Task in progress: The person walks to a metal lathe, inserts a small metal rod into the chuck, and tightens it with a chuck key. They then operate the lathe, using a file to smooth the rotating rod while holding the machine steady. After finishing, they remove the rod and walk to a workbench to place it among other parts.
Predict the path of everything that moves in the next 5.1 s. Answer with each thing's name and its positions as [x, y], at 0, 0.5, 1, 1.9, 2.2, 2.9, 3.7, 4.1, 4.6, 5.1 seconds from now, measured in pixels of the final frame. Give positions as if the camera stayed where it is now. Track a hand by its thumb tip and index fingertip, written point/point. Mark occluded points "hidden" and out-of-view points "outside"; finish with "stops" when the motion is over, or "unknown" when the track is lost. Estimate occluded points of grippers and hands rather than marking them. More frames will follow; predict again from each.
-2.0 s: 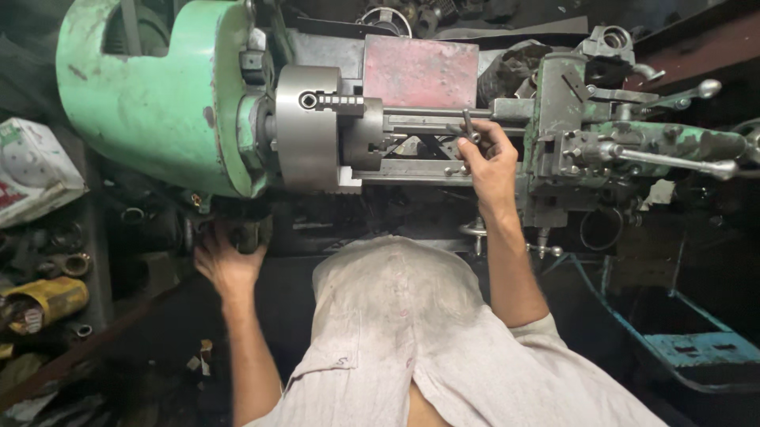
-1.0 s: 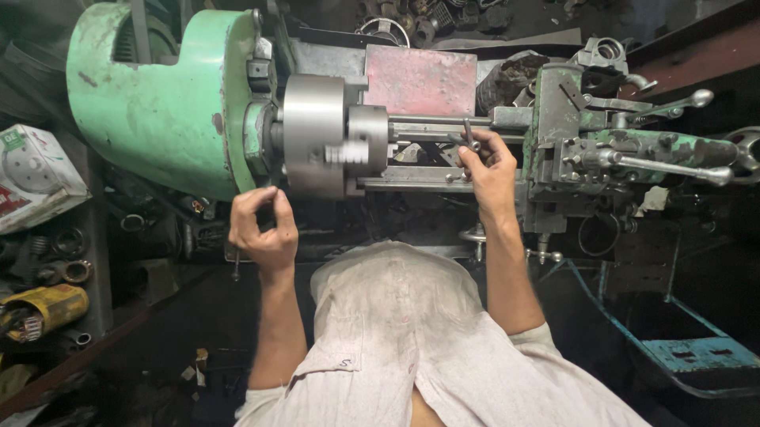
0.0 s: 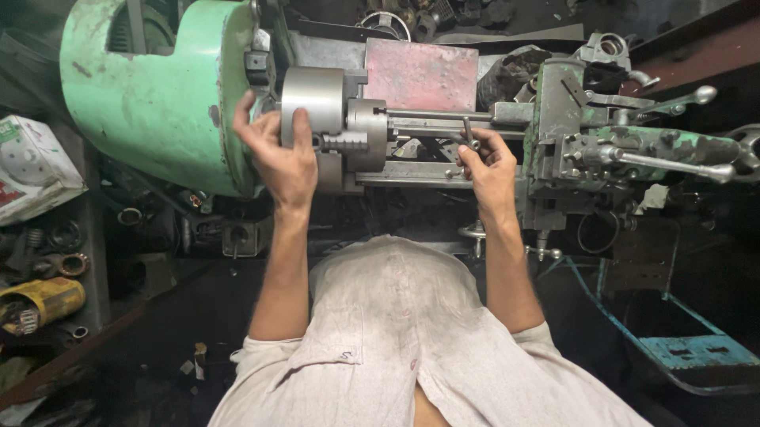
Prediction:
T-handle chuck key: [470, 139] [455, 136] [445, 139] [440, 125] [448, 109] [434, 127] [459, 129] [457, 134] [401, 168] [357, 173]
round steel lathe chuck: [323, 129] [322, 131] [330, 123] [319, 130] [320, 128] [320, 128] [320, 128] [320, 128] [318, 130] [315, 116]
left hand: [302, 117]/[253, 99] [314, 199]/[302, 196] [302, 76]/[270, 55] [297, 204]/[306, 201] [243, 223]/[235, 215] [264, 229]/[217, 218] [266, 203]/[265, 203] [277, 189]/[275, 188] [289, 165]/[278, 150] [321, 169]/[319, 161]
right hand: [461, 146]/[464, 132] [446, 145]/[449, 132] [438, 150]/[442, 135] [433, 137]/[436, 120] [438, 119]/[442, 105] [426, 135]/[430, 119] [449, 137]/[452, 122] [448, 142]/[452, 127] [401, 185]/[400, 171] [358, 191]/[345, 166]

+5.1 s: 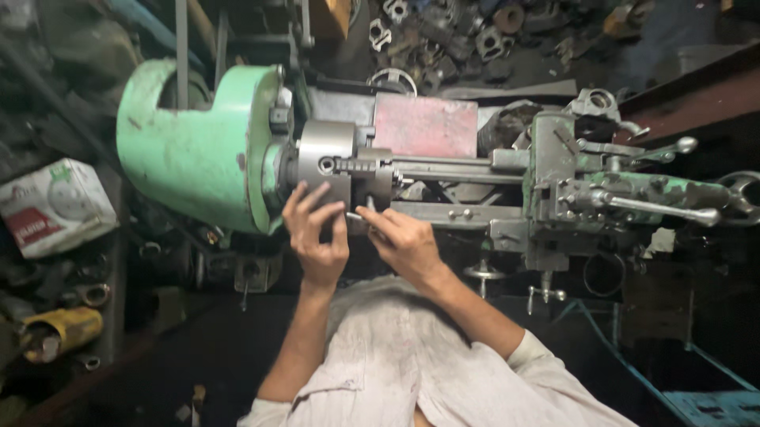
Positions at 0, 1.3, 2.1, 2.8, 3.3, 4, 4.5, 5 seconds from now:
T-handle chuck key: [369, 216] [396, 232] hidden hidden hidden hidden hidden hidden
round steel lathe chuck: [332, 165] [345, 186] stops
left hand: [337, 213]/[336, 206] [419, 214]/[405, 210] [279, 288]/[245, 275] [282, 259]/[237, 253] [283, 260]/[244, 258] [284, 259]/[234, 253] [284, 265]/[250, 260] [287, 267]/[246, 257]
right hand: [370, 233]/[359, 210] [373, 259]/[363, 247] [432, 283]/[418, 274] [437, 287]/[420, 276] [434, 281]/[416, 272] [432, 282]/[416, 269] [390, 262]/[388, 256] [354, 229]/[350, 238]

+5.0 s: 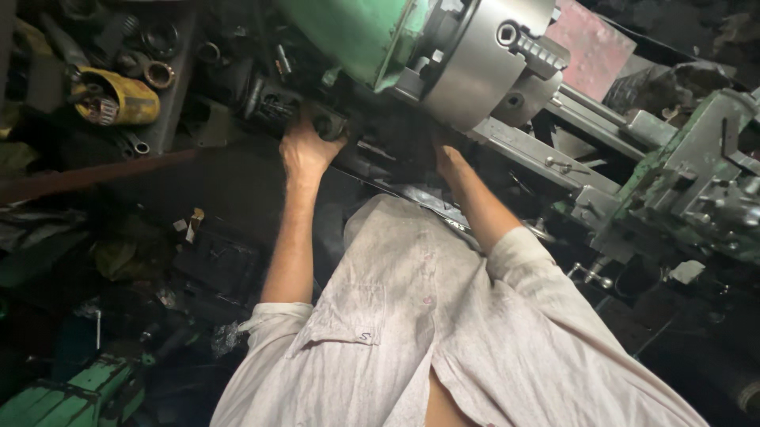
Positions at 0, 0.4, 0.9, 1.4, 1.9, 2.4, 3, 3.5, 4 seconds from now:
wide gray piece of emery paper: hidden [436, 172] [497, 195] [535, 201] [564, 199] [518, 183] [462, 188] stops
left hand: [346, 132]/[308, 101] [350, 131]/[317, 110] [355, 130]/[308, 106] [367, 132]/[316, 104] [369, 129]/[319, 105] [374, 126]/[309, 98] [411, 154]/[402, 144] [454, 177]/[456, 179] [460, 192]/[464, 184]
right hand: [421, 124]/[410, 131] [429, 191]/[436, 185] [501, 206]/[504, 203] [536, 209]/[541, 210] [552, 210]/[567, 213] [511, 197]/[522, 195] [473, 200]/[469, 197] [482, 206]/[483, 203] [472, 191]/[469, 180]

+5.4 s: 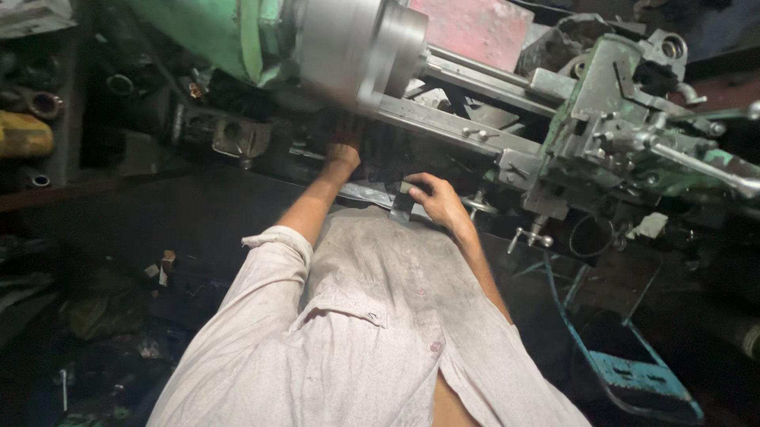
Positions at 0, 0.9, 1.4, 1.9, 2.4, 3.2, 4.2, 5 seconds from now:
wide gray piece of emery paper: [404, 200] [412, 204] [424, 204] [394, 184] [352, 159] [365, 181] [374, 180] [379, 178]
narrow gray strip of emery paper: hidden hidden hidden [345, 169] [320, 157] [321, 174] [328, 181] [341, 181]
left hand: [357, 148]/[365, 109] [395, 142]/[386, 122] [396, 132]/[387, 111] [333, 161]/[333, 150] [310, 160]/[305, 152] [308, 173]/[304, 174] [322, 174]/[315, 163] [334, 194]/[337, 191]
right hand: [410, 191]/[408, 179] [418, 194]/[416, 183] [434, 197]/[431, 187] [401, 174]/[400, 162] [348, 167]/[349, 141] [361, 177]/[360, 170] [372, 177]/[374, 174] [380, 177]/[379, 165]

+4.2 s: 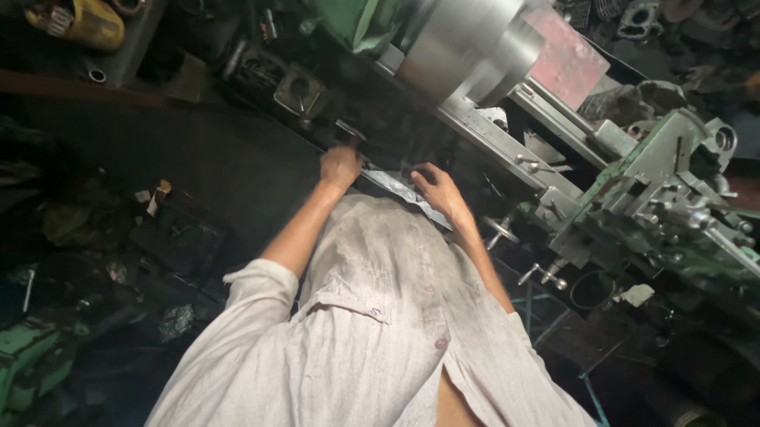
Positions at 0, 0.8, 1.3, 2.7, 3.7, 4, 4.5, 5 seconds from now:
narrow gray strip of emery paper: [362, 163] [384, 168] [407, 168] [431, 169] [520, 143] [522, 119] stops
left hand: [359, 154]/[356, 141] [373, 177]/[378, 176] [396, 181]/[400, 176] [428, 172]/[432, 163] [307, 84]/[287, 67] [308, 85]/[283, 65] [309, 88]/[291, 69] [318, 85]/[290, 61]
right hand: [412, 173]/[413, 170] [421, 175]/[423, 163] [420, 172]/[419, 148] [438, 167]/[433, 158] [531, 134]/[536, 117] [534, 110]/[539, 93] [522, 103]/[527, 95] [523, 103]/[530, 93]

